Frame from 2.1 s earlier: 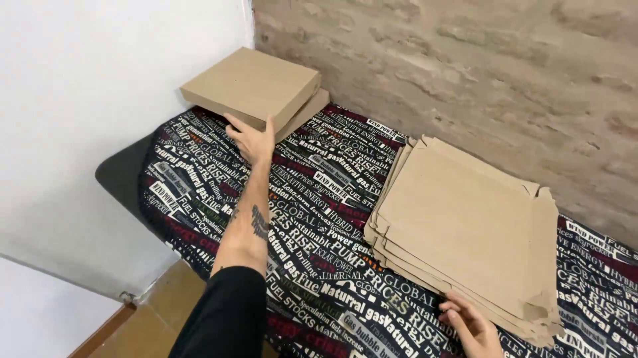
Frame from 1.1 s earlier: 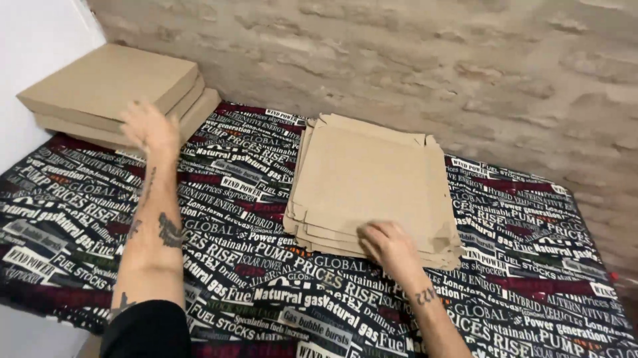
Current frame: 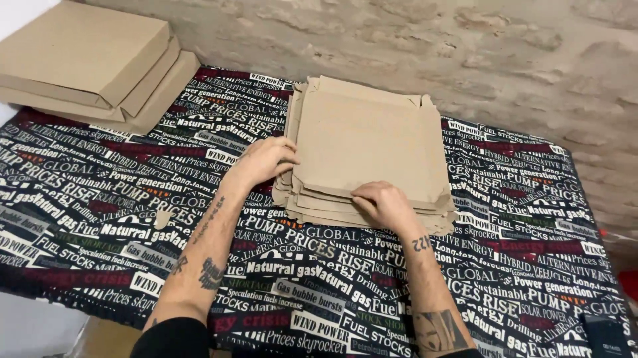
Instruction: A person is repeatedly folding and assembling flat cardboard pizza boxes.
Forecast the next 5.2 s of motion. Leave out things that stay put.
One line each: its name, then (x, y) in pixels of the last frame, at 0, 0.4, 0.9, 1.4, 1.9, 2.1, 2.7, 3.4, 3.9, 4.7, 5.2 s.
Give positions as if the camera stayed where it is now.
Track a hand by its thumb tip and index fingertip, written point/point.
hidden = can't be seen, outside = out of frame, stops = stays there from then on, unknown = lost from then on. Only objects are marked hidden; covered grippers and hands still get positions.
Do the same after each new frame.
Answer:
cardboard pizza box lid: (371, 142) (368, 137) (353, 149) (360, 143) (386, 146) (388, 147) (363, 143) (377, 144) (365, 144) (381, 142) (382, 144)
left hand: (290, 166)/(298, 164) (286, 175)/(301, 161) (275, 161)/(291, 147) (315, 174)/(312, 167) (314, 173)/(321, 169) (318, 175)/(328, 170) (302, 173)/(300, 171) (307, 169)/(321, 162) (294, 173)/(293, 168) (327, 180)/(329, 179) (334, 187)/(336, 175)
right hand: (355, 198)/(351, 195) (366, 192)/(355, 184) (378, 193)/(370, 194) (400, 176)/(399, 155) (374, 189)/(361, 186) (371, 195)/(358, 197) (428, 169)/(427, 163) (363, 200)/(350, 196) (433, 179)/(429, 175) (369, 191)/(367, 182) (360, 195)/(358, 187)

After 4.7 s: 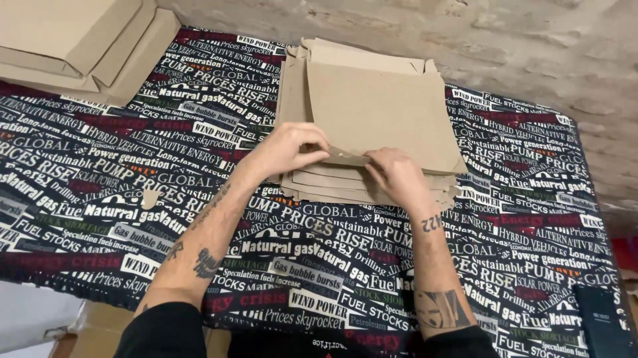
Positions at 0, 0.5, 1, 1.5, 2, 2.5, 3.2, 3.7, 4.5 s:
cardboard pizza box lid: (381, 114) (382, 116) (292, 145) (131, 211) (102, 219) (95, 211) stops
cardboard pizza box base with vent holes: hidden hidden (361, 116) (361, 116) (347, 123) (363, 110) (376, 110) (374, 112) (380, 110)
left hand: (323, 156)/(326, 155) (331, 164)/(332, 150) (205, 178)/(204, 169) (0, 276)/outside outside (253, 165)/(257, 148) (304, 151)/(302, 148) (298, 149)/(296, 150) (306, 151)/(312, 145)
right hand: (368, 167)/(365, 157) (358, 171)/(356, 163) (397, 148)/(399, 137) (362, 185)/(361, 160) (372, 186)/(364, 162) (397, 160)/(384, 151) (393, 163)/(379, 155) stops

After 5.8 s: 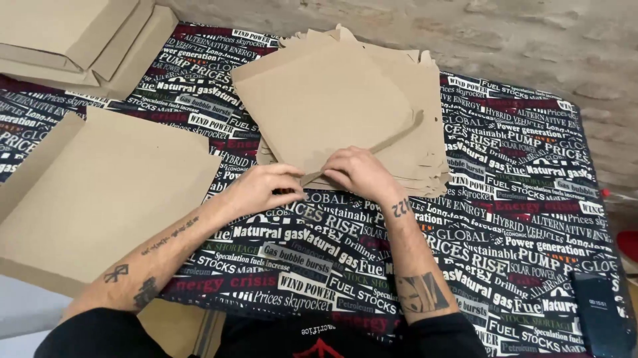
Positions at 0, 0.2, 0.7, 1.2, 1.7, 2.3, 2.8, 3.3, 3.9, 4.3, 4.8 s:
cardboard pizza box base with vent holes: (324, 104) (322, 103) (325, 102) (307, 94) (276, 95) (281, 99) (289, 101) (315, 112) (336, 101) (323, 99) (332, 97)
left hand: (298, 196)/(301, 192) (298, 181)/(296, 181) (294, 181)/(291, 181) (245, 151)/(247, 145) (314, 188)/(317, 178) (293, 179)/(288, 178) (303, 178)/(290, 182) (293, 194)/(284, 196) (253, 125)/(250, 119) (354, 190)/(351, 173) (354, 175)/(344, 180)
right hand: (322, 174)/(322, 174) (320, 174)/(319, 175) (320, 172)/(320, 173) (354, 151)/(349, 144) (331, 170)/(322, 159) (315, 163)/(313, 165) (313, 163)/(309, 158) (317, 189)/(303, 170) (334, 168)/(327, 137) (373, 164)/(365, 152) (364, 168)/(362, 161)

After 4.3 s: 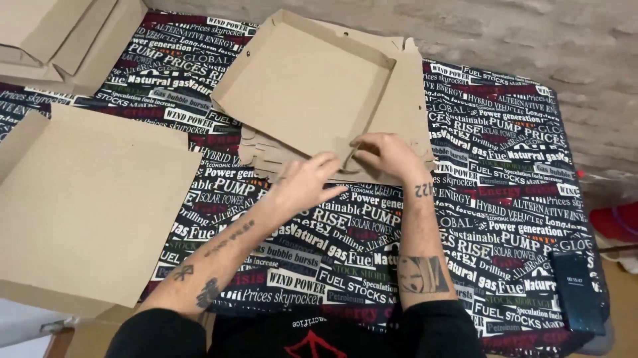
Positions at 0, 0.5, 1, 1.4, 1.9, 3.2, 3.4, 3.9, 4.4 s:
cardboard pizza box lid: (80, 200) (80, 200) (80, 200) (80, 200) (80, 200) (155, 58) (320, 44) (377, 103) (348, 104)
cardboard pizza box base with vent holes: (304, 89) (313, 87) (315, 88) (318, 90) (352, 122) (385, 115) hidden hidden hidden
left hand: (340, 182)/(336, 165) (340, 167)/(329, 172) (338, 166)/(329, 170) (324, 166)/(314, 166) (260, 184)/(253, 155) outside (130, 14)/(163, 15) (314, 112)/(284, 86) (284, 115)/(266, 98)
right hand: (358, 155)/(350, 143) (349, 159)/(347, 152) (345, 159)/(343, 155) (334, 163)/(333, 164) (300, 172)/(303, 174) (340, 138)/(356, 105) (427, 142)/(448, 109) (447, 158)/(450, 151) (407, 148)/(417, 142)

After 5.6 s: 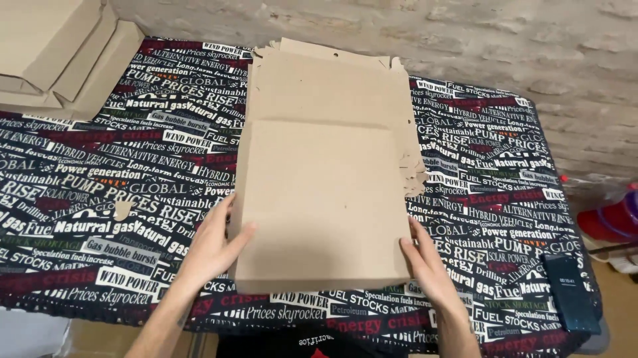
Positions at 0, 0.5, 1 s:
cardboard pizza box lid: (323, 204) (318, 225) (312, 218)
left hand: (255, 224)/(233, 195) (255, 165)/(241, 161) (254, 149)/(246, 143)
right hand: (403, 237)/(409, 218) (386, 198)/(388, 195) (393, 195)/(386, 187)

